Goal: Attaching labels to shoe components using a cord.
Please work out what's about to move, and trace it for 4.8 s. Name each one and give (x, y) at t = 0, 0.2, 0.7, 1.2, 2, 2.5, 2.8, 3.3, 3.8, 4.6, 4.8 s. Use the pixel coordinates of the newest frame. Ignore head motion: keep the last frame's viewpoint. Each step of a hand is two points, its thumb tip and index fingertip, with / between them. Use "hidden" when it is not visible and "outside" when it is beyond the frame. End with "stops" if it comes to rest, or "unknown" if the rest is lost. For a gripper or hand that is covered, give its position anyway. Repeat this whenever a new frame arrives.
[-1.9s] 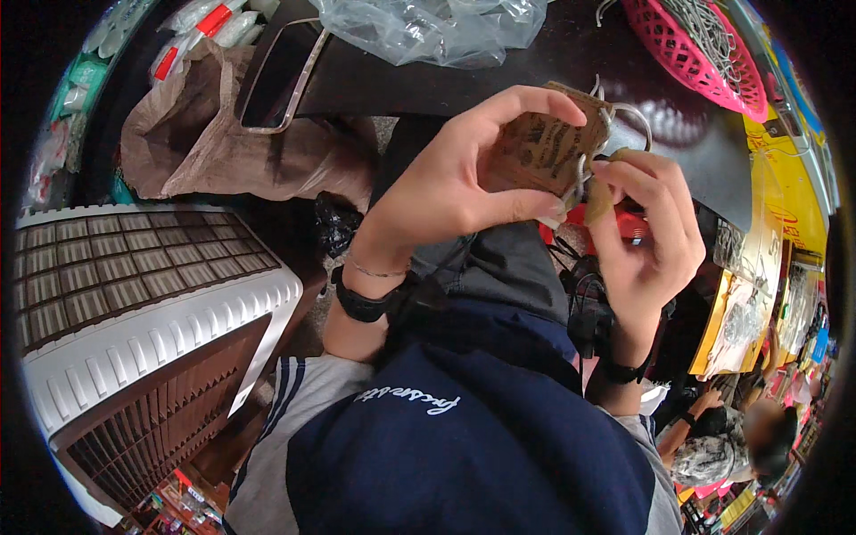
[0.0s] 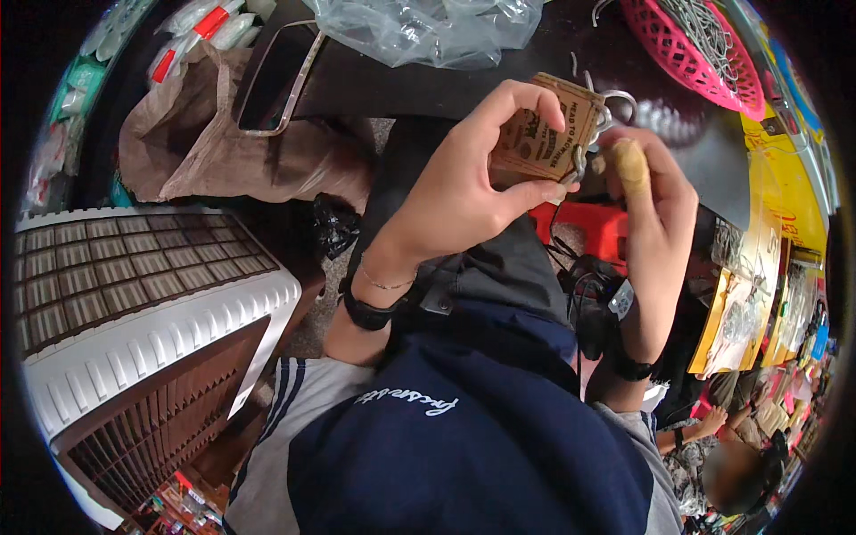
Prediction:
brown printed tag stack: (551, 134) (562, 140) (550, 140) (561, 163) (557, 192) (541, 172) (542, 166) (529, 162) (539, 161) (572, 180) (578, 223)
grey cord: (605, 110) (615, 121) (607, 113) (619, 153) (606, 167) (609, 154) (608, 140) (599, 140) (611, 129) (650, 136) (658, 190)
left hand: (558, 193)/(558, 127) (560, 193)/(567, 136) (553, 191)/(554, 137) (546, 216)/(562, 165) (536, 234)/(583, 157) (537, 245)/(562, 114) (532, 248)/(561, 107) (523, 242)/(550, 127) (531, 218)/(551, 139) (589, 193)/(580, 149) (578, 235)/(594, 205)
right hand: (615, 150)/(610, 140) (605, 159)/(594, 146) (608, 144)/(604, 138) (653, 152)/(653, 132) (611, 170)/(600, 155) (628, 165)/(612, 137) (603, 174)/(599, 145) (584, 177)/(578, 186) (679, 124)/(680, 124) (654, 157)/(628, 154) (719, 160)/(690, 155)

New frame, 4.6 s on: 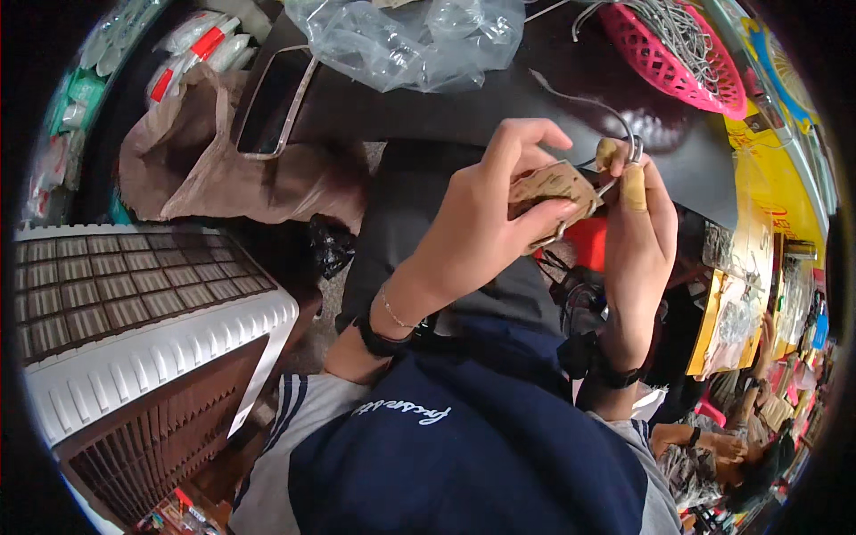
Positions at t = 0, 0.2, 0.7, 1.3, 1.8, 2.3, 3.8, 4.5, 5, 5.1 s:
brown printed tag stack: (552, 195) (561, 235) hidden hidden (570, 241) (560, 228) (494, 282) (491, 295) (527, 284) (557, 285)
grey cord: (626, 147) (636, 199) (658, 226) (626, 208) (556, 199) (563, 193) (526, 198) (468, 194) (526, 227) (544, 221)
left hand: (569, 207)/(559, 165) (561, 247)/(576, 217) (567, 281)/(595, 265) (551, 224)/(588, 223) (534, 187)/(550, 171) (542, 191)/(562, 182) (534, 142)/(534, 128) (414, 80)/(422, 76) (498, 161)/(495, 149) (498, 159)/(496, 142)
right hand: (630, 167)/(606, 166) (695, 163)/(667, 162) (741, 181)/(719, 155) (704, 191)/(689, 159) (583, 242)/(585, 221) (590, 218)/(599, 200) (512, 261)/(510, 210) (488, 274)/(495, 214) (526, 272)/(520, 257) (557, 265)/(549, 250)

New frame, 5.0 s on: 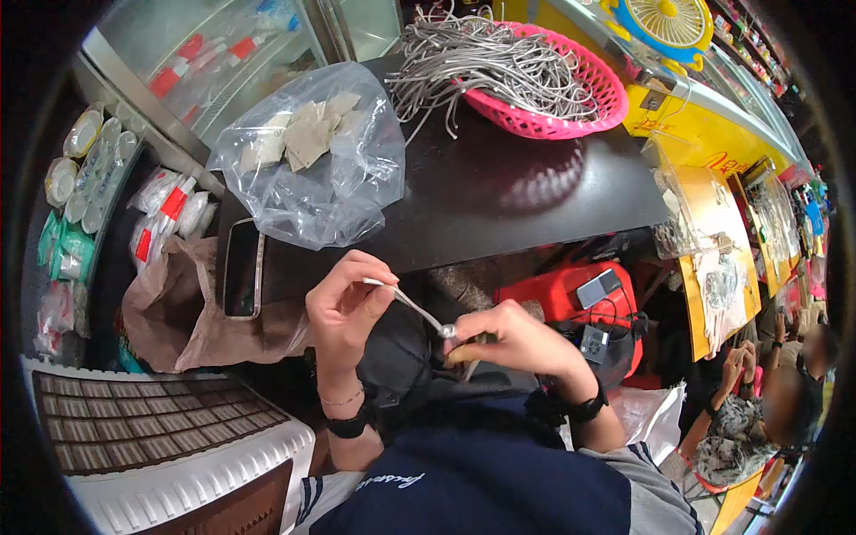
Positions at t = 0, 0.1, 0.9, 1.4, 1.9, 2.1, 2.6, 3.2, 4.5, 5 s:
brown printed tag stack: (463, 364) (487, 356) hidden hidden hidden hidden hidden hidden hidden hidden
plain grey-beige tag: hidden hidden hidden (300, 128) (300, 128) (300, 128) (297, 129) (311, 108) (310, 55) (338, 12)
brown printed tag: hidden hidden hidden hidden hidden hidden hidden hidden (602, 34) (440, 121)
left hand: (394, 289)/(389, 281) (393, 287)/(388, 276) (316, 256)/(313, 242) (328, 196)/(328, 183) (313, 157)/(294, 124) (329, 162)/(303, 116) (318, 172)/(295, 126) (325, 154)/(314, 112) (332, 97)/(357, 84) (347, 91)/(422, 74)
right hand: (458, 356)/(450, 346) (482, 340)/(471, 332) (698, 202)/(705, 200) (624, 59)/(601, 68) (572, 40)/(562, 59) (582, 39)/(567, 60) (583, 37)/(568, 54) (585, 39)/(567, 55) (622, 61)/(626, 55) (483, 154)/(474, 121)

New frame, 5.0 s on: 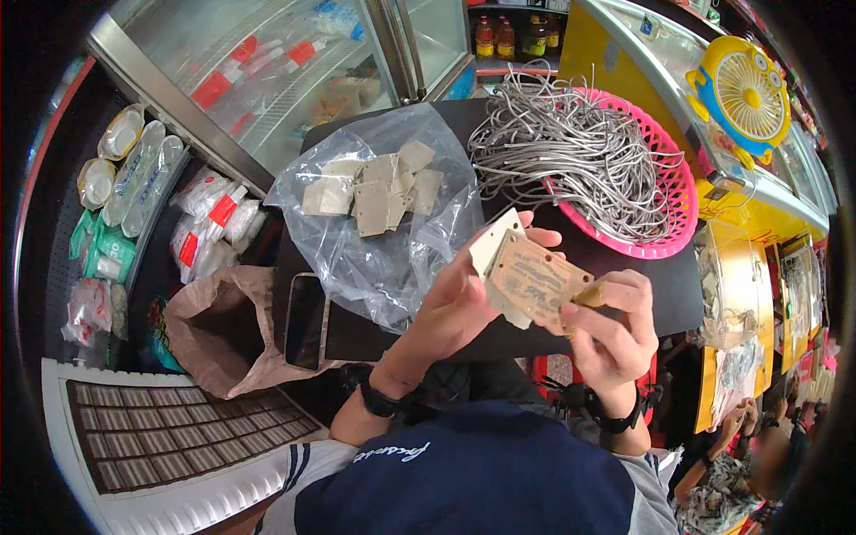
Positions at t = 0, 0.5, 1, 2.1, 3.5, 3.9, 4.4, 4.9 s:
plain grey-beige tag: (492, 250) (496, 281) (471, 290) (485, 281) (515, 308) (506, 320) (513, 320) (517, 323)
brown printed tag: (538, 281) (559, 295) (517, 294) (522, 289) (489, 272) (498, 286) (501, 289) (504, 290)
grey cord: hidden hidden hidden hidden hidden (658, 153) (687, 171) (695, 203)
left hand: (467, 277)/(528, 212) (512, 310)/(511, 217) (526, 324)/(494, 202) (508, 334)/(512, 238) (485, 280)/(472, 219) (487, 290)/(502, 262) (489, 291)/(506, 263) (490, 293)/(508, 266)
right hand: (567, 319)/(571, 304) (590, 315)/(596, 312) (563, 329)/(551, 304) (550, 335)/(547, 302) (671, 187)/(664, 167) (676, 156)/(665, 143) (693, 173)/(711, 143) (728, 210)/(765, 167)

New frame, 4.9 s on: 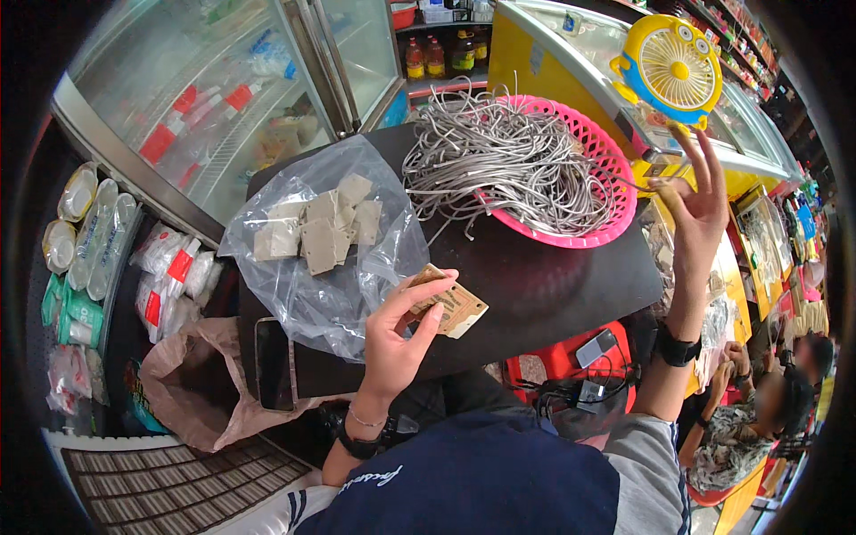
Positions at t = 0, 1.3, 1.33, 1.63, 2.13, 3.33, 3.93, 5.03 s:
plain grey-beige tag: (460, 329) (512, 206) (515, 218) (540, 305) (542, 319) (553, 313) (552, 308) (498, 296)
brown printed tag: (451, 302) (494, 154) (499, 162) (539, 242) (543, 260) (552, 243) (544, 234) (492, 258)
grey cord: (626, 183) (568, 294) (557, 298) (534, 339) (563, 339) (553, 337) (554, 335) (559, 269)
left hand: (438, 308)/(450, 280) (491, 177)/(499, 114) (497, 187)/(508, 126) (531, 266)/(566, 212) (532, 288)/(571, 256) (551, 291)/(576, 255) (552, 291)/(572, 246) (500, 284)/(505, 258)
right hand: (659, 182)/(693, 132) (707, 496)/(701, 506) (679, 455)/(681, 457) (614, 319)/(625, 299) (578, 321)/(592, 300) (590, 310)/(602, 286) (579, 311)/(583, 290) (517, 289)/(505, 287)

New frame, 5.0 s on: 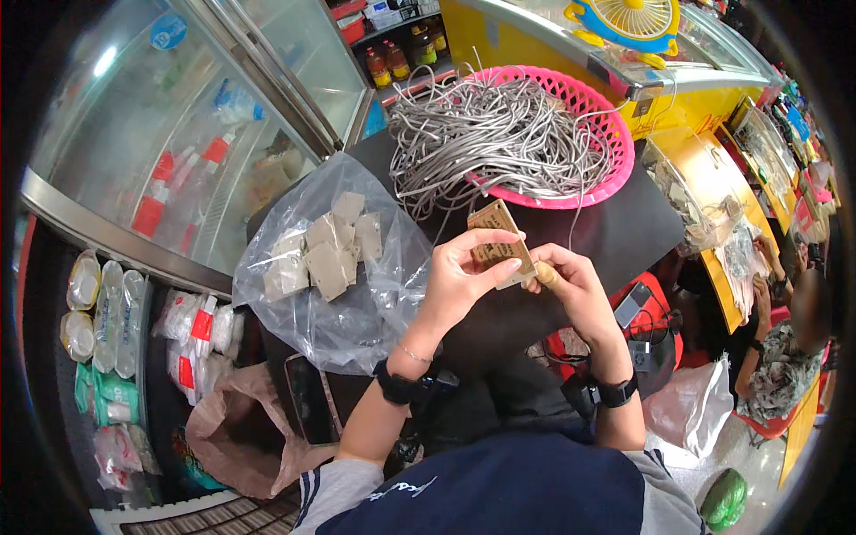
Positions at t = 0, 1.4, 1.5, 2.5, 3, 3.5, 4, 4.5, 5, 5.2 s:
brown printed tag: (500, 241) (501, 243) (500, 243) (468, 226) (510, 331) (477, 225) (392, 214) (376, 219) stops
grey cord: (572, 234) (546, 298) (545, 297) (472, 306) (506, 386) (501, 296) (487, 256) (484, 266) stops
left hand: (515, 265)/(514, 237) (521, 270)/(514, 240) (520, 268)/(513, 239) (481, 255)/(479, 230) (471, 375)/(486, 362) (501, 253)/(506, 240) (420, 214)/(412, 193) (391, 207)/(377, 194) (387, 207)/(372, 195) (382, 208)/(370, 196)
right hand: (534, 265)/(522, 267) (541, 264)/(556, 257) (540, 264)/(552, 255) (605, 344)/(592, 324) (528, 300)/(517, 293) (501, 292)/(506, 271) (554, 292)/(547, 331) (563, 323)/(561, 347) (574, 335)/(577, 353) (581, 340)/(583, 356)

